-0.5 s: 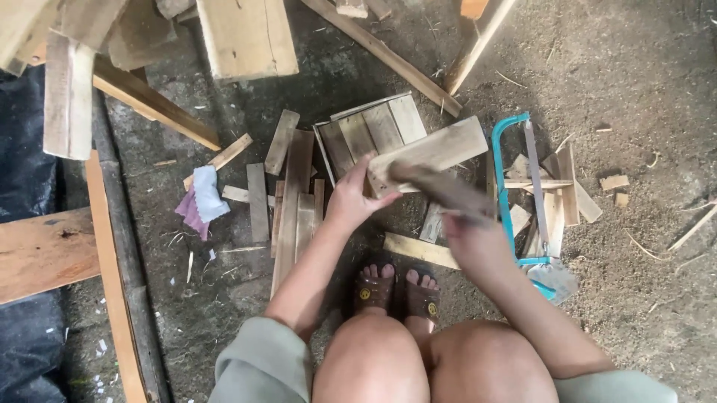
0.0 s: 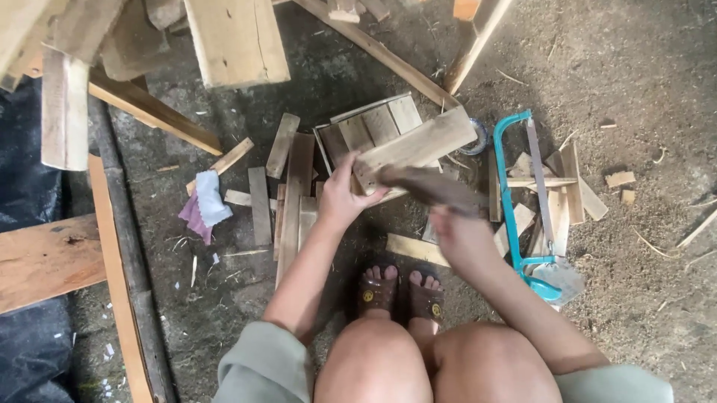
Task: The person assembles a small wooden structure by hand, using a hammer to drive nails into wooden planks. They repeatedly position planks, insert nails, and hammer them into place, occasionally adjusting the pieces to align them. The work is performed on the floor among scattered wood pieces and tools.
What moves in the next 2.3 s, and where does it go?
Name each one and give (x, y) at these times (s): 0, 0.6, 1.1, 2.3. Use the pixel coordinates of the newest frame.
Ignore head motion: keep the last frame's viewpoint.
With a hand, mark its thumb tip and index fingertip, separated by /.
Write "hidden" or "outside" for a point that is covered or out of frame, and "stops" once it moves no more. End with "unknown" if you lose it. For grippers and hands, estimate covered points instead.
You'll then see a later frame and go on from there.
claw hammer: (431, 190) (436, 171) (408, 180) (474, 247)
wide pale wooden plank: (414, 149) (401, 144) (406, 148) (425, 161)
left hand: (387, 192)/(358, 151) (382, 186)/(348, 154) (387, 192)/(356, 154) (407, 197)/(385, 150)
right hand: (434, 219)/(440, 219) (436, 201)/(446, 201) (415, 208)/(431, 206) (480, 278)/(490, 259)

